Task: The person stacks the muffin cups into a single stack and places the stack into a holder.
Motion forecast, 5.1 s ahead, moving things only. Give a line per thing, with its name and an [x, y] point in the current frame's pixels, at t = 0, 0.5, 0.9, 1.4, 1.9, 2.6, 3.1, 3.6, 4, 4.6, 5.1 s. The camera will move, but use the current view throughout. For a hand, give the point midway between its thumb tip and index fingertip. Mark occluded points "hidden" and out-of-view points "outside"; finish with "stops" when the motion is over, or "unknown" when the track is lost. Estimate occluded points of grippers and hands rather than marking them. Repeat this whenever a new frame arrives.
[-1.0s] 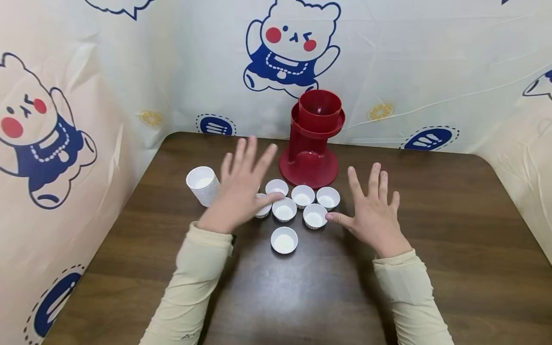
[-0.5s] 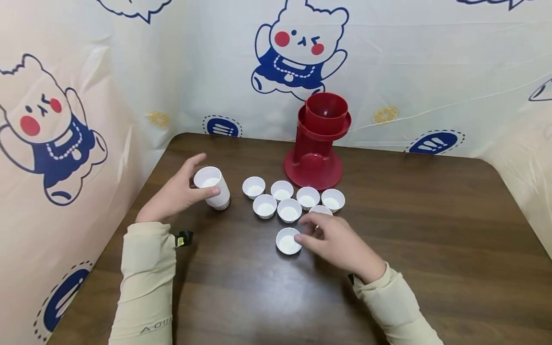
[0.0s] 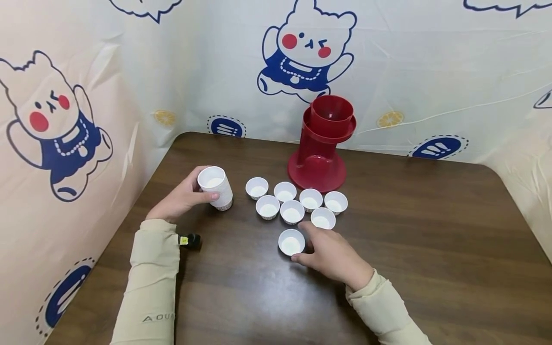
white muffin cup: [292, 242] [289, 244] [289, 245] [285, 243] [273, 223] [239, 181] [231, 169] [217, 168] [210, 170] [214, 176] [214, 176]
left hand: [208, 183] [210, 186] [211, 188] [211, 191] stops
right hand: [287, 245] [284, 252] [281, 251] [276, 248] [262, 224] [227, 182] [218, 170] [204, 168] [196, 169] [217, 176] [323, 183]

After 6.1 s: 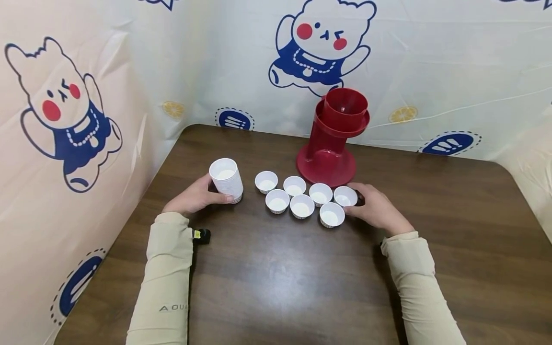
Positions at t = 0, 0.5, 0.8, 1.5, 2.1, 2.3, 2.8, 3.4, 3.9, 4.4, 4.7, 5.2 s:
white muffin cup: [345, 197] [360, 189] [355, 184] [289, 166] [244, 161] [238, 163] [226, 161] [224, 170] stops
right hand: [338, 198] [352, 189] [346, 183] [279, 166] [233, 161] [227, 162] [214, 161] [211, 168] [224, 177] [274, 180] [309, 193] [322, 216]

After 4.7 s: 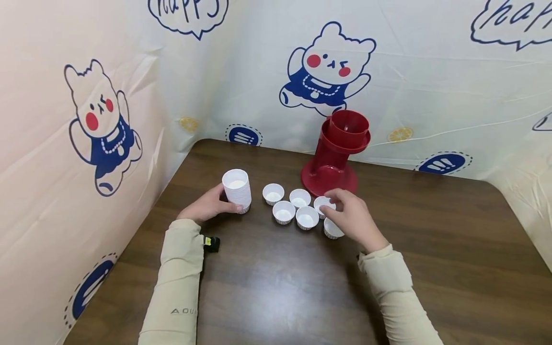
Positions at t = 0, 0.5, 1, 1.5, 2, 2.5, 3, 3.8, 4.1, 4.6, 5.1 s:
white muffin cup: [332, 228] [337, 226] [337, 226] [340, 224] [343, 215] [320, 193] [272, 176] [244, 170] [236, 170] [236, 180] [235, 178]
right hand: [315, 202] [326, 225] [328, 226] [331, 223] [332, 214] [308, 194] [262, 173] [234, 168] [226, 168] [228, 184] [268, 185]

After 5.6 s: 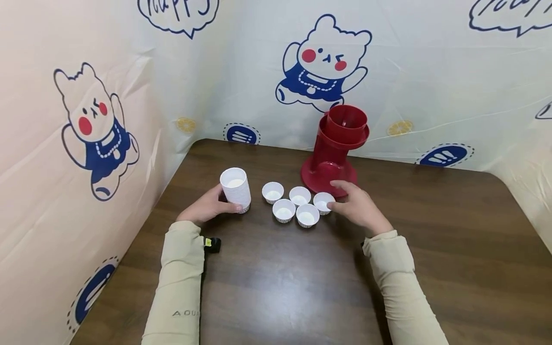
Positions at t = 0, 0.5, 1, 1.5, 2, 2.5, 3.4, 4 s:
white muffin cup: [323, 203] [325, 202] [329, 201] [336, 187] [331, 182] [306, 172] [251, 170] [232, 170]
right hand: [323, 194] [317, 201] [320, 202] [327, 188] [321, 182] [295, 172] [242, 167] [222, 168]

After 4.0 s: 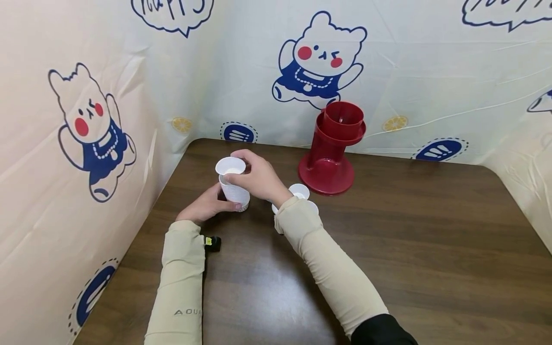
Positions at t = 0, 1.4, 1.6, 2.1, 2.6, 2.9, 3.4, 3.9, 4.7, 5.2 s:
white muffin cup: [313, 208] [313, 208] [313, 208] [310, 213] [312, 212] [310, 210] [300, 196] [268, 173] [244, 166] [231, 167]
right hand: [220, 167] [299, 191] [306, 202] [298, 215] [300, 213] [300, 210] [288, 196] [258, 172] [234, 165] [221, 166]

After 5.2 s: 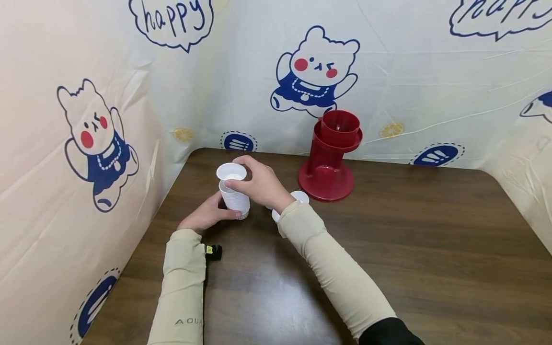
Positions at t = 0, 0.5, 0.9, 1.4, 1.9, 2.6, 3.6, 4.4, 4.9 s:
white muffin cup: [300, 197] [300, 197] [300, 197] [300, 197] [300, 197] [302, 199] [263, 170] [245, 171] [232, 174]
right hand: [221, 173] [221, 181] [229, 187] [272, 187] [295, 198] [291, 199] [251, 169] [233, 171] [221, 173]

